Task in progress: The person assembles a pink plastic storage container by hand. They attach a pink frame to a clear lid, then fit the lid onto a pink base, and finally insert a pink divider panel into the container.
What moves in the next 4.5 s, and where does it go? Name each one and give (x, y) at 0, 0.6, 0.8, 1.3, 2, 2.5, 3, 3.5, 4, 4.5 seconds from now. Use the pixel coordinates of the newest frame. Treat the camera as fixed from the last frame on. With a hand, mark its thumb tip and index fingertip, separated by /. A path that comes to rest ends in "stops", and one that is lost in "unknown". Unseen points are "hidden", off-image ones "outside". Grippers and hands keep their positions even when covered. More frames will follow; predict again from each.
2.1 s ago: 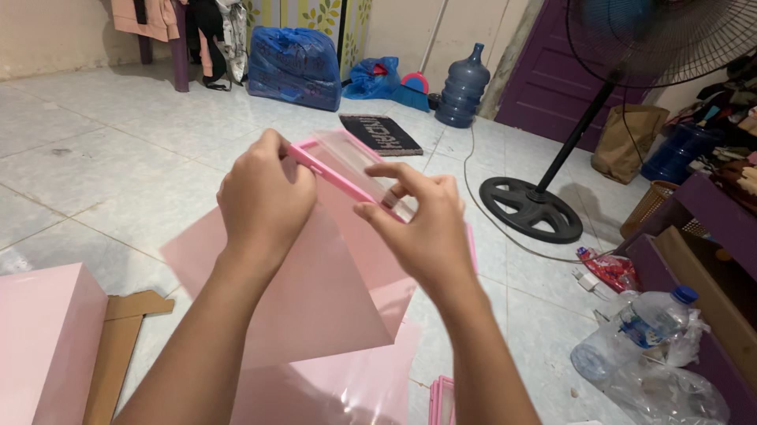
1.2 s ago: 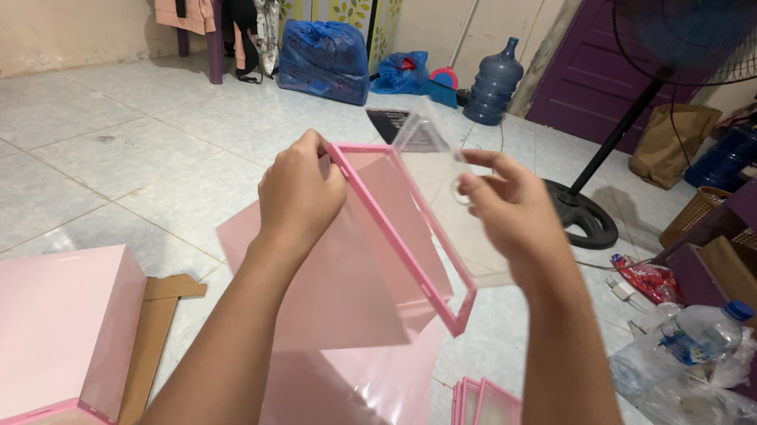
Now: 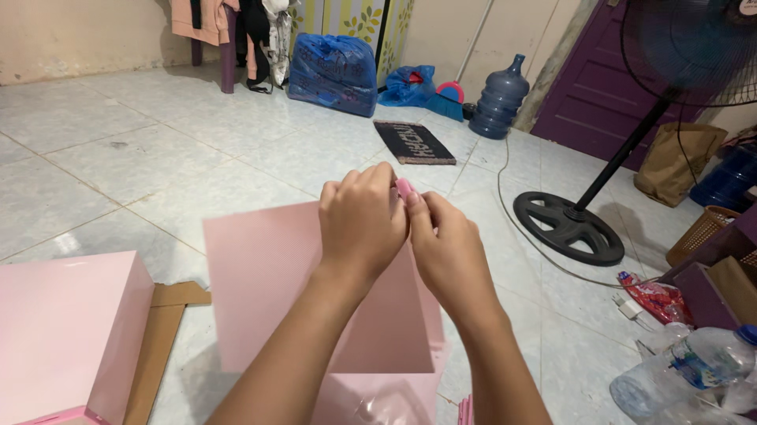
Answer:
translucent pink box body: (319, 283) (402, 312) (402, 314) (401, 313) (421, 307) (396, 347) (377, 351) (386, 330) (376, 363) (361, 358)
pink frame with hinged clear lid: (420, 230) (522, 252) (529, 245) (511, 271) (496, 243) (468, 279) (444, 265) (461, 249) (412, 286) (375, 292)
left hand: (402, 191)/(391, 193) (453, 234)/(438, 185) (429, 212)/(428, 197) (428, 210)/(430, 210) (396, 228)/(405, 216) (385, 267)/(392, 258) (362, 275)/(367, 271) (360, 246)/(366, 244) (329, 356)/(334, 339) (308, 385)/(305, 383)
right hand: (412, 195)/(409, 211) (448, 191)/(454, 196) (456, 195)/(449, 197) (458, 193)/(458, 205) (425, 235)/(426, 244) (398, 269)/(399, 261) (381, 283)/(383, 275) (399, 259)/(394, 244) (347, 358)/(350, 337) (336, 376)/(329, 360)

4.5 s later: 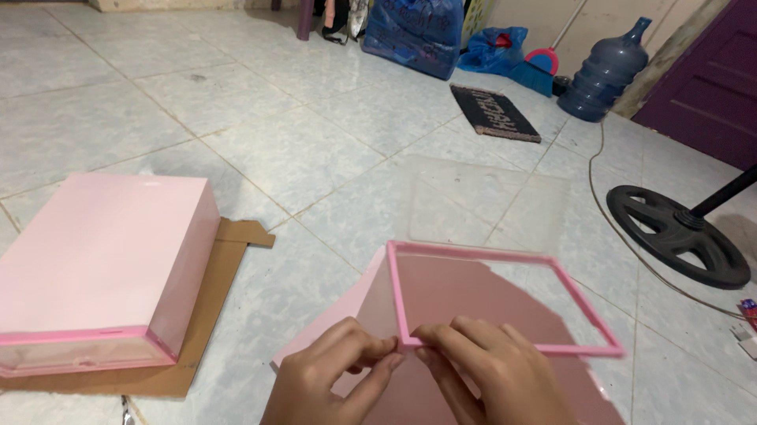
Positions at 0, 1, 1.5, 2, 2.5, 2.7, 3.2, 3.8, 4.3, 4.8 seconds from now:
translucent pink box body: (461, 342) (499, 351) (492, 367) (502, 377) (477, 368) (475, 366) (452, 361) (471, 363) (446, 336) (425, 312)
pink frame with hinged clear lid: (487, 266) (507, 285) (511, 299) (516, 310) (491, 292) (484, 290) (470, 285) (482, 293) (484, 273) (463, 272)
left hand: (394, 359)/(390, 355) (406, 401)/(413, 345) (399, 421)/(409, 369) outside/(435, 408) (414, 424)/(409, 392) (409, 424)/(391, 395) (394, 401)/(379, 364) outside/(443, 385) (373, 318)/(377, 301) (454, 411)/(459, 394)
right hand: (427, 356)/(420, 335) (440, 396)/(433, 374) outside/(504, 405) outside/(510, 421) outside/(544, 420) outside/(531, 415) (504, 423)/(515, 404) outside/(554, 413) outside/(526, 421) outside

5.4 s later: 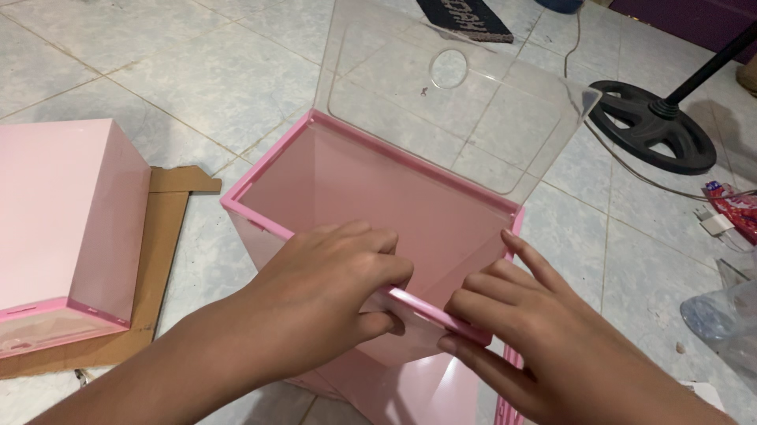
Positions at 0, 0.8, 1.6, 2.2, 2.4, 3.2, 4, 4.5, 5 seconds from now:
translucent pink box body: (373, 224) (382, 242) (359, 227) (364, 233) (348, 242) (353, 236) (359, 231) (343, 215) (362, 214)
pink frame with hinged clear lid: (408, 177) (402, 178) (400, 178) (406, 181) (388, 184) (391, 180) (414, 178) (400, 182) (418, 183)
left hand: (389, 324)/(388, 300) (357, 319)/(329, 285) (377, 328)/(396, 310) (452, 360)/(422, 328) (455, 365)/(434, 340) (447, 356)/(446, 333) (376, 360)/(382, 326) (452, 305)/(441, 283) (467, 292)/(447, 297)
right hand: (450, 354)/(433, 319) (462, 340)/(447, 317) (450, 358)/(483, 339) (430, 371)/(437, 332) (431, 369)/(433, 327) (438, 351)/(470, 297) (445, 320)/(448, 278) (468, 293)/(461, 265) (486, 289)/(479, 284)

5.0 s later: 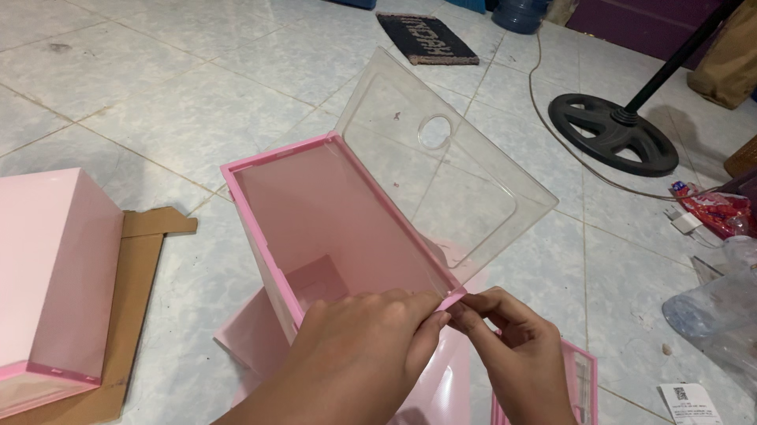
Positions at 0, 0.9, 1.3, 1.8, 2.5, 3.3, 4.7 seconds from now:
translucent pink box body: (331, 248) (335, 252) (334, 261) (337, 252) (308, 237) (330, 228) (324, 223)
pink frame with hinged clear lid: (384, 213) (388, 215) (387, 215) (393, 210) (369, 223) (379, 221) (361, 211)
left hand: (437, 321)/(420, 327) (451, 359)/(424, 330) (334, 392)/(334, 337) (349, 382)/(350, 344) (330, 366)/(328, 307) (363, 339)/(349, 306) (344, 328)/(348, 309)
right hand: (461, 313)/(454, 308) (454, 283)/(453, 289) (449, 279)/(451, 277) (439, 278)/(446, 261) (369, 368)/(378, 300) (353, 344)/(361, 297) (371, 327)/(369, 329)

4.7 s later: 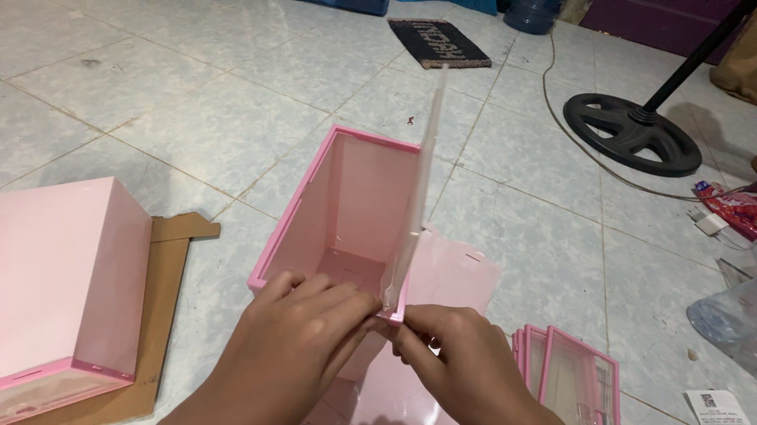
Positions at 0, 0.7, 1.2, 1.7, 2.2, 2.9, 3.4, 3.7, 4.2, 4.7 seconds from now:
translucent pink box body: (343, 230) (346, 235) (346, 257) (381, 290) (401, 286) (388, 288) (386, 286) (386, 284) (394, 286) (397, 300)
pink frame with hinged clear lid: (378, 218) (348, 210) (353, 220) (392, 260) (414, 247) (399, 223) (403, 223) (418, 220) (434, 227) (427, 244)
left hand: (364, 332)/(367, 313) (345, 346)/(351, 305) (303, 296)/(308, 251) (280, 232)/(304, 259) (394, 338)/(393, 270) (310, 298)/(328, 248) (308, 297)/(323, 240) (318, 289)/(311, 281) (325, 300)/(326, 289) (313, 323)/(306, 321)
right hand: (389, 331)/(387, 332) (364, 329)/(372, 249) (346, 339)/(344, 281) (364, 356)/(359, 285) (435, 304)/(425, 253) (442, 291)/(446, 249) (439, 278)/(435, 233) (406, 287)/(398, 239) (399, 290)/(370, 253) (381, 293)/(369, 264)

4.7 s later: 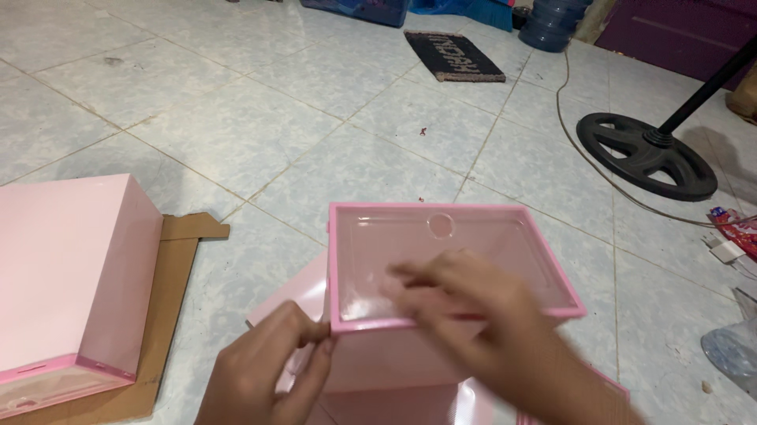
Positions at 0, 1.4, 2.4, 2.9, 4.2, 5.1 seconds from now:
translucent pink box body: (414, 319) (412, 288) (404, 273) (409, 280) (438, 307) (452, 336)
pink frame with hinged clear lid: (447, 263) (418, 230) (426, 218) (420, 229) (464, 288) (465, 287)
left hand: (327, 338)/(320, 336) (387, 337)/(374, 326) (395, 345)/(384, 290) (399, 349)/(383, 307) (433, 405)/(441, 343) (447, 396)/(495, 319)
right hand: (400, 312)/(388, 281) (421, 254)/(461, 219) (444, 232)/(485, 198) (456, 258)/(486, 196) (542, 321)/(521, 287) (558, 288)/(537, 290)

